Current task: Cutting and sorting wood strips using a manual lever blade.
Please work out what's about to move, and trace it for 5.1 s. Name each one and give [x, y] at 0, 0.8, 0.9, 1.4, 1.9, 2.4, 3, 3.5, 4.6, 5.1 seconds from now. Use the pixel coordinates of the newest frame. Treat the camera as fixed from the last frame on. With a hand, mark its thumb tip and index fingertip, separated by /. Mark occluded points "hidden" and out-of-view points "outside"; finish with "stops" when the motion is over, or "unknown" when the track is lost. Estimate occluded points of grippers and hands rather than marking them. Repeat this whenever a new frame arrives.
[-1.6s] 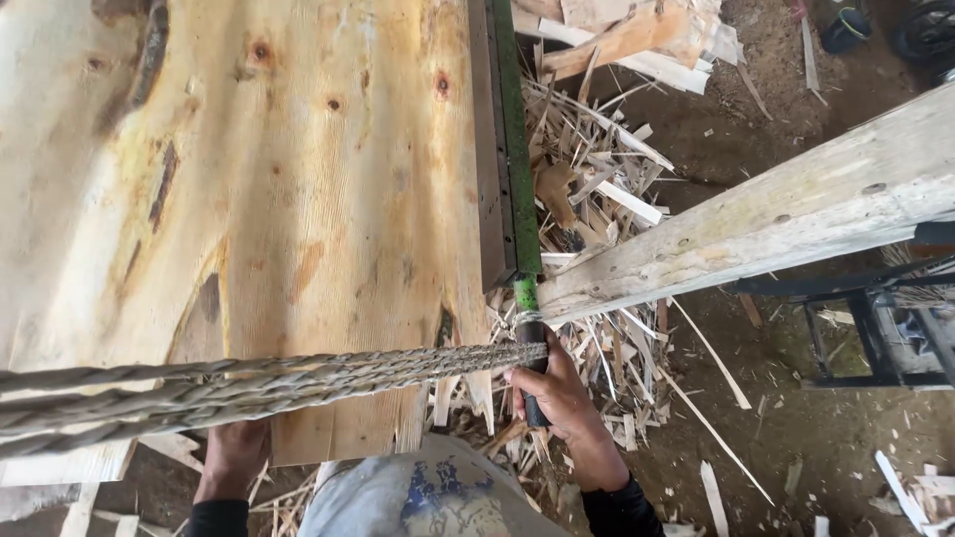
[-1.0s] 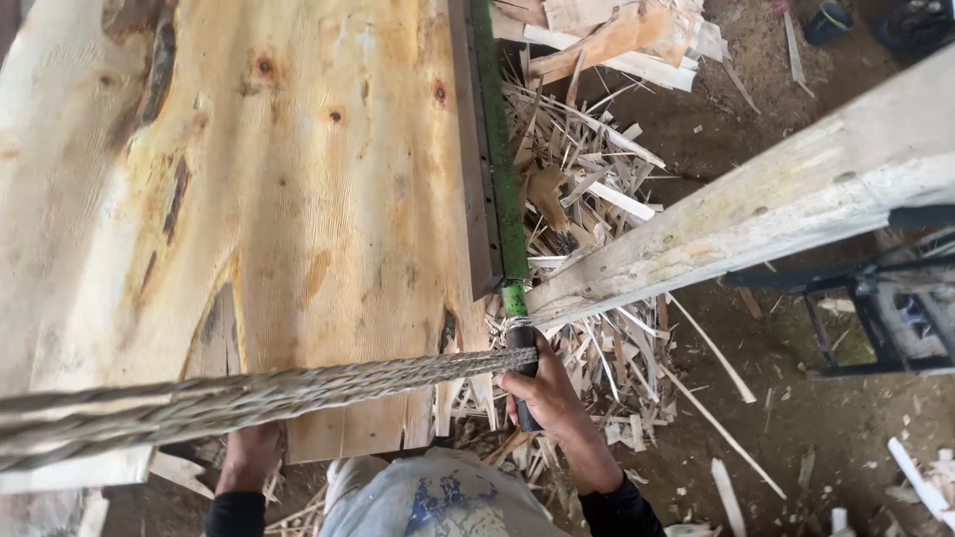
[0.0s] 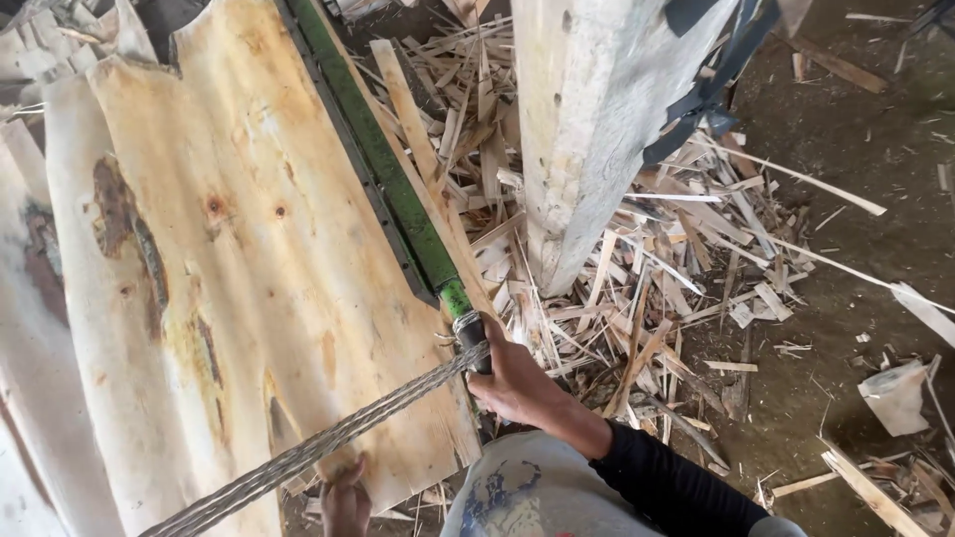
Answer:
green lever blade with black handle: [388, 179] [395, 195] [400, 197] [402, 197] [396, 196] [409, 193] [358, 189] [363, 194] [368, 202] [364, 202]
large yellowish knotty wood veneer sheet: [254, 283] [252, 286] [252, 286] [253, 286] [249, 303] [249, 303] [261, 325] [253, 318] [264, 313] [259, 311]
left hand: [358, 461]/[343, 446] [361, 464]/[349, 453] [359, 465]/[346, 457] [358, 466]/[355, 455] [356, 400]/[338, 392] [553, 295]/[545, 295] [359, 481]/[336, 483] [353, 484]/[346, 483] [371, 490]/[362, 480] unknown
right hand: [472, 379]/[477, 317] [480, 380]/[492, 316] [483, 381]/[493, 316] [480, 379]/[492, 316] [482, 376]/[488, 318] [517, 371]/[529, 328] [484, 382]/[487, 344] [474, 391]/[474, 342] [471, 406]/[467, 354] [451, 414]/[454, 345]

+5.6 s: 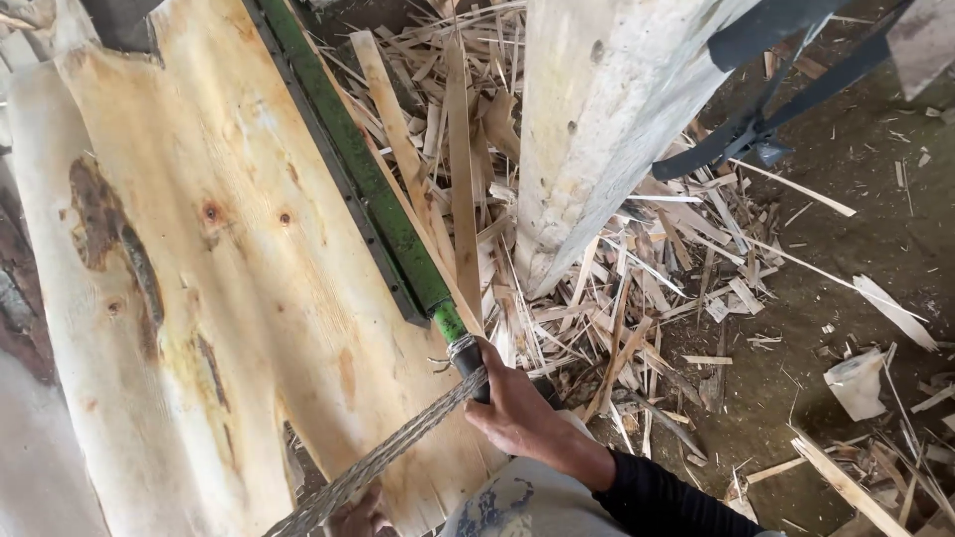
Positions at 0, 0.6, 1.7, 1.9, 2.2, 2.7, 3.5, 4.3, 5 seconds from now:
green lever blade with black handle: [376, 198] [383, 201] [388, 227] [390, 224] [389, 222] [380, 224] [415, 191] [354, 210] [346, 220]
large yellowish knotty wood veneer sheet: [251, 303] [247, 299] [255, 296] [249, 295] [248, 295] [251, 307] [288, 327] [301, 312] [254, 352]
left hand: [382, 487]/[374, 474] [375, 482]/[358, 464] [379, 470]/[372, 465] [378, 472]/[364, 466] [375, 474]/[359, 468] [364, 478]/[358, 479] [574, 299]/[561, 299] [396, 462]/[398, 430] [403, 491]/[388, 464]
right hand: [472, 407]/[475, 342] [473, 401]/[480, 342] [481, 404]/[492, 337] [481, 404]/[492, 334] [483, 402]/[493, 333] [477, 403]/[486, 339] [536, 392]/[538, 342] [496, 412]/[492, 356] [487, 424]/[480, 369]

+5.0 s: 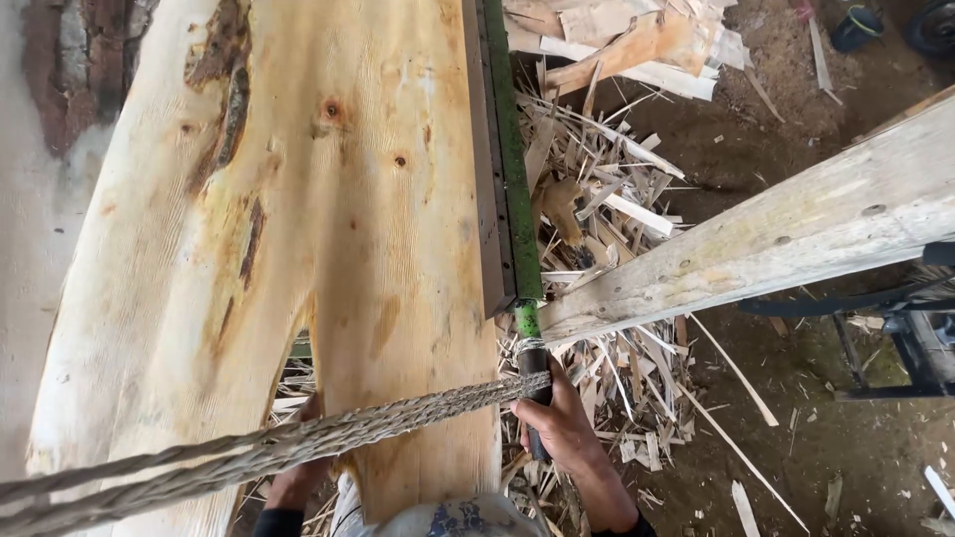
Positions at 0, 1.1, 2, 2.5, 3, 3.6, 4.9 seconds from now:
green lever blade with black handle: [510, 172] [534, 186] [542, 185] [553, 183] [551, 183] [543, 183] [555, 189]
large yellowish knotty wood veneer sheet: [313, 216] [324, 176] [313, 176] [328, 182] [333, 186] [354, 175] [336, 191]
left hand: [365, 428]/[364, 395] [325, 380]/[324, 364] [313, 394]/[312, 379] [319, 395]/[323, 376] [340, 396]/[338, 381] [370, 374]/[363, 366] [324, 381]/[333, 382]
right hand: [516, 404]/[523, 358] [507, 400]/[522, 340] [513, 403]/[534, 343] [523, 395]/[549, 334] [520, 399]/[549, 336] [514, 397]/[549, 334] [520, 401]/[555, 343]

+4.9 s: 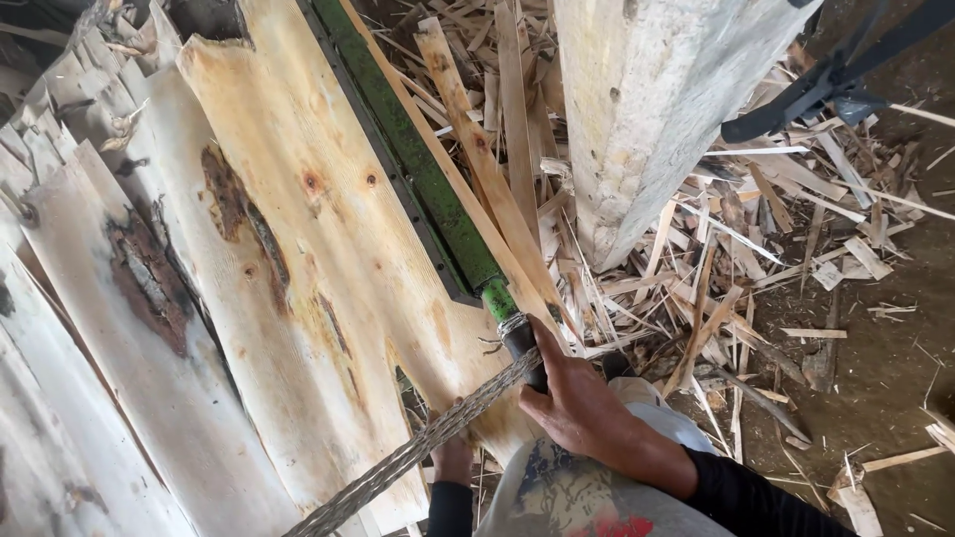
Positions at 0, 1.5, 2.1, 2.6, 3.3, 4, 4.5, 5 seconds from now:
green lever blade with black handle: [424, 182] [458, 182] [433, 186] [420, 188] [419, 181] [421, 190] [425, 198] [442, 190]
large yellowish knotty wood veneer sheet: [354, 264] [363, 253] [354, 267] [348, 271] [339, 254] [330, 254] [330, 245] [346, 253]
left hand: [441, 410]/[449, 405] [461, 418]/[465, 399] [463, 394]/[456, 384] [456, 388]/[445, 376] [446, 374]/[439, 363] [437, 369]/[431, 366] [429, 375]/[427, 372] [438, 387]/[437, 388]
right hand: [521, 395]/[535, 314] [544, 366]/[555, 297] [544, 376]/[548, 306] [539, 392]/[542, 317] [543, 390]/[544, 317] [545, 407]/[551, 329] [522, 413]/[538, 331] [543, 410]/[556, 326]

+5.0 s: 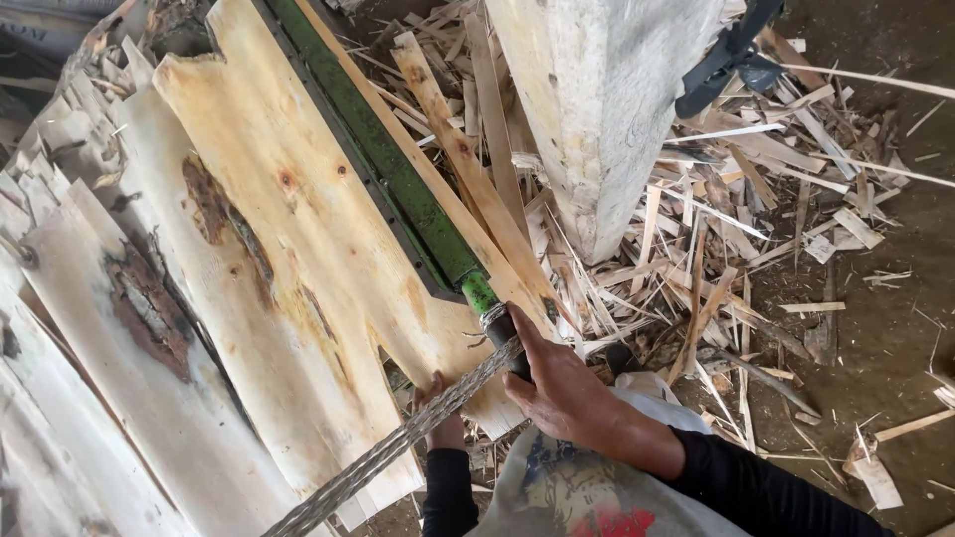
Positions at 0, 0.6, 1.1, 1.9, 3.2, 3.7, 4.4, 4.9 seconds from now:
green lever blade with black handle: [394, 179] [416, 187] [408, 188] [412, 184] [470, 207] [444, 174] [423, 173] [416, 171]
large yellowish knotty wood veneer sheet: [336, 257] [355, 256] [342, 255] [343, 247] [339, 281] [360, 257] [373, 272] [369, 254]
left hand: [433, 380]/[433, 381] [433, 387]/[427, 384] [435, 377]/[432, 379] [454, 366]/[456, 368] [453, 371]/[453, 380] [482, 356]/[474, 344] [477, 403]/[484, 384] [484, 402]/[463, 383]
right hand: [508, 383]/[517, 302] [527, 384]/[534, 305] [514, 387]/[523, 304] [516, 379]/[528, 299] [596, 373]/[596, 336] [594, 351]/[589, 319] [562, 372]/[550, 323] [547, 379]/[527, 338]

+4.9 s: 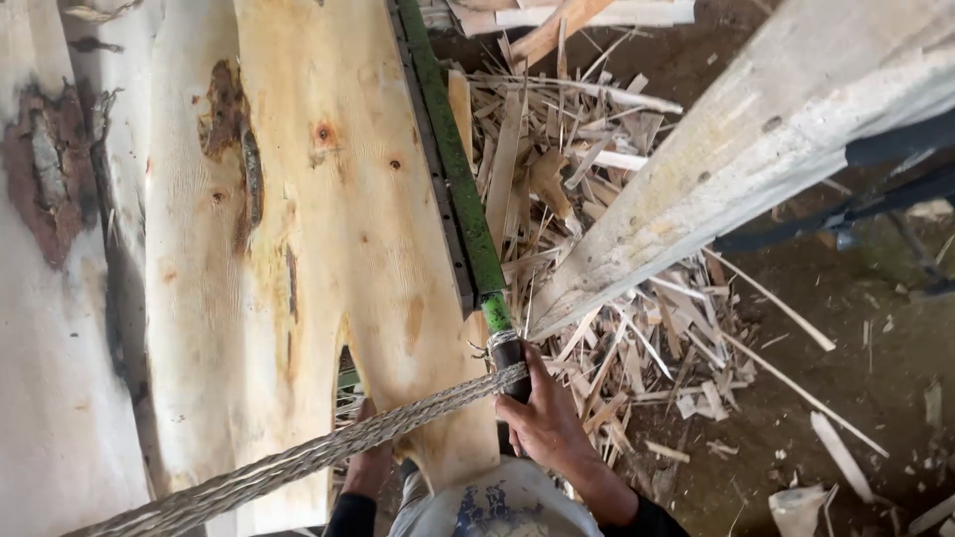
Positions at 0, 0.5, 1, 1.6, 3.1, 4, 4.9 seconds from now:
green lever blade with black handle: [457, 179] [447, 184] [459, 188] [449, 190] [445, 202] [442, 202] [456, 202]
large yellowish knotty wood veneer sheet: [331, 236] [326, 231] [334, 226] [330, 225] [347, 226] [343, 224] [352, 230]
left hand: [389, 424]/[372, 399] [376, 419]/[372, 392] [391, 408]/[388, 387] [398, 405]/[386, 388] [416, 391]/[410, 387] [424, 391]/[418, 381] [424, 391]/[422, 384]
right hand: [497, 407]/[496, 362] [479, 402]/[503, 343] [483, 409]/[509, 341] [481, 411]/[508, 341] [484, 401]/[512, 340] [489, 419]/[502, 353] [491, 412]/[522, 351]

